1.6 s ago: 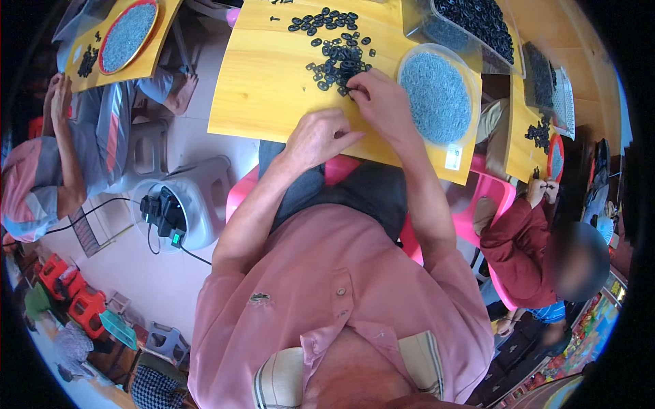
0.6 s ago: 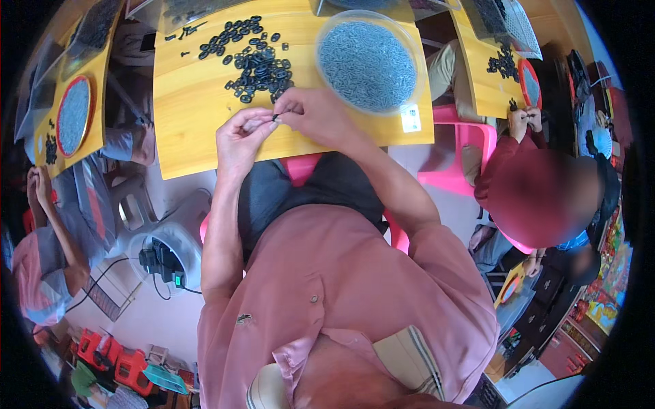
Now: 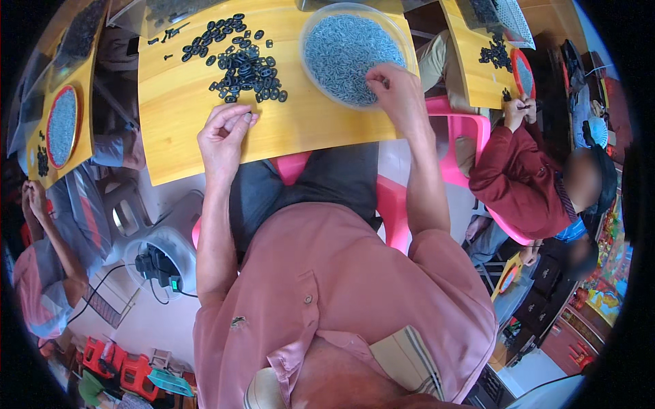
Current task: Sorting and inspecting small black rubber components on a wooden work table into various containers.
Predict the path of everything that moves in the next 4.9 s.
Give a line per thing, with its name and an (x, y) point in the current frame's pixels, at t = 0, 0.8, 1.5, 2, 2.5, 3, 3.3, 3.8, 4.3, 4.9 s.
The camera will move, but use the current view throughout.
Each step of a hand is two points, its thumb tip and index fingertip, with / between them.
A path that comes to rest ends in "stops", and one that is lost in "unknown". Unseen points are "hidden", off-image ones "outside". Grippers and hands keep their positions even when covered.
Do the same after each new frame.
small silver metal pin: hidden hidden hidden (360, 83) (339, 81) (261, 109) stops
right hand: (372, 82)/(371, 77) (368, 87)/(369, 81) (366, 84)/(366, 79) (366, 82)/(365, 78) (346, 80)/(343, 71) (266, 109)/(261, 101) (265, 107)/(260, 100) (264, 107)/(263, 102) (264, 108)/(261, 102) (262, 109)/(258, 104)

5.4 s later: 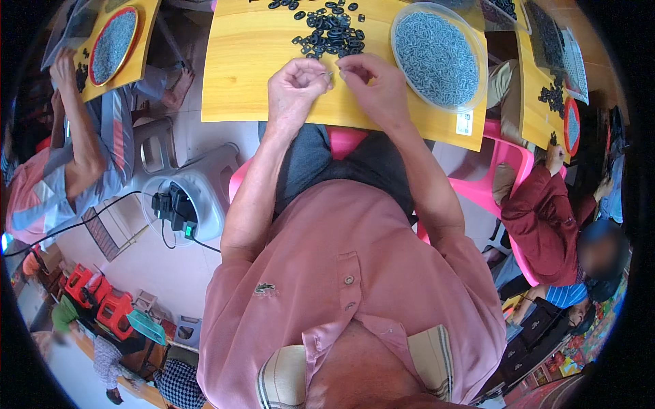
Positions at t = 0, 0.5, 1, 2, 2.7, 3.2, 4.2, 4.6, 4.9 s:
small black slotted component: (326, 74) (326, 72) (331, 77) (337, 81) (322, 71) (325, 73) (342, 87) stops
small silver metal pin: (339, 67) (342, 61) (336, 75) (340, 83) hidden hidden hidden hidden hidden
black oval cap: hidden hidden hidden hidden (365, 69) (363, 74) (352, 90) (353, 83) (353, 79)
left hand: (327, 76)/(322, 68) (324, 76)/(320, 69) (329, 79)/(328, 68) (334, 85)/(335, 78) (318, 74)/(318, 64) (321, 76)/(321, 66) (336, 90)/(337, 81) stops
right hand: (347, 73)/(342, 63) (348, 66)/(346, 59) (343, 75)/(340, 71) (343, 82)/(345, 78) (367, 75)/(369, 68) (366, 81)/(369, 70) (357, 96)/(356, 86) (355, 88)/(353, 80) (357, 83)/(354, 70)

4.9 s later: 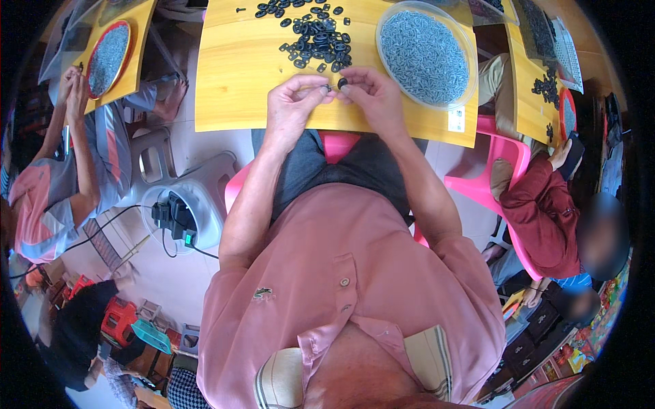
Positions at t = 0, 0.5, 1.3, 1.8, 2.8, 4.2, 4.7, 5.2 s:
small black slotted component: (327, 88) (328, 87) (327, 87) (328, 88) (337, 104) hidden hidden hidden
black oval cap: (342, 83) (339, 83) (332, 85) (332, 87) (340, 103) hidden hidden hidden
left hand: (325, 90)/(325, 81) (325, 90)/(327, 81) (326, 88)/(326, 79) (327, 90)/(326, 79) (341, 112)/(340, 98) (359, 176)/(357, 172) (346, 167)/(347, 162) (332, 157)/(336, 151)
right hand: (346, 86)/(342, 74) (345, 86)/(339, 76) (342, 86)/(336, 80) (340, 87)/(334, 80) (347, 102)/(347, 90) (345, 111)/(340, 104) (331, 171)/(328, 168) (335, 183)/(333, 178)

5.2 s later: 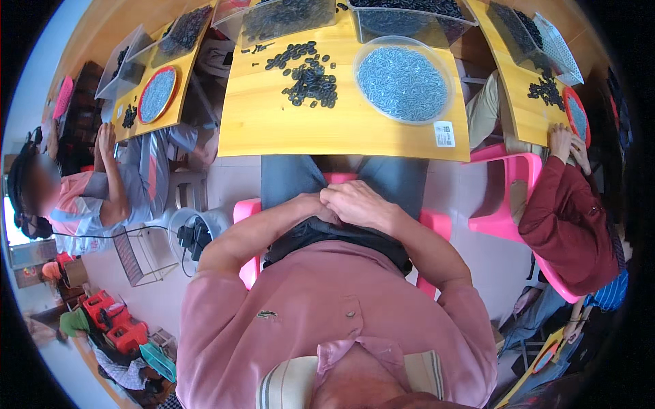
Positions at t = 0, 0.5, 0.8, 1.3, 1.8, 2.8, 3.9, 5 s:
left hand: (351, 203)/(355, 198) (344, 206)/(346, 203) (345, 203)/(345, 199) (339, 209)/(336, 202) (342, 204)/(336, 199) (334, 182)/(335, 173) (289, 121)/(292, 115) (288, 119)/(289, 111)
right hand: (334, 208)/(333, 203) (342, 202)/(337, 197) (340, 206)/(334, 200) (347, 198)/(343, 192) (352, 188)/(348, 185) (327, 113)/(331, 110) (318, 95)/(322, 95) (322, 95)/(324, 96)

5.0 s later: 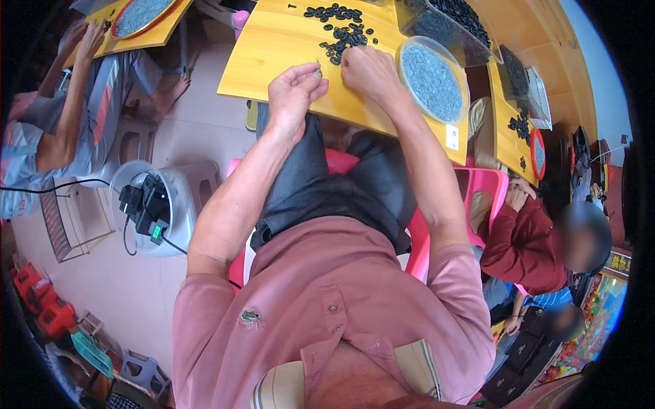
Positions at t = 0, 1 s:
right hand: (353, 64)/(351, 65) (340, 91)/(341, 89)

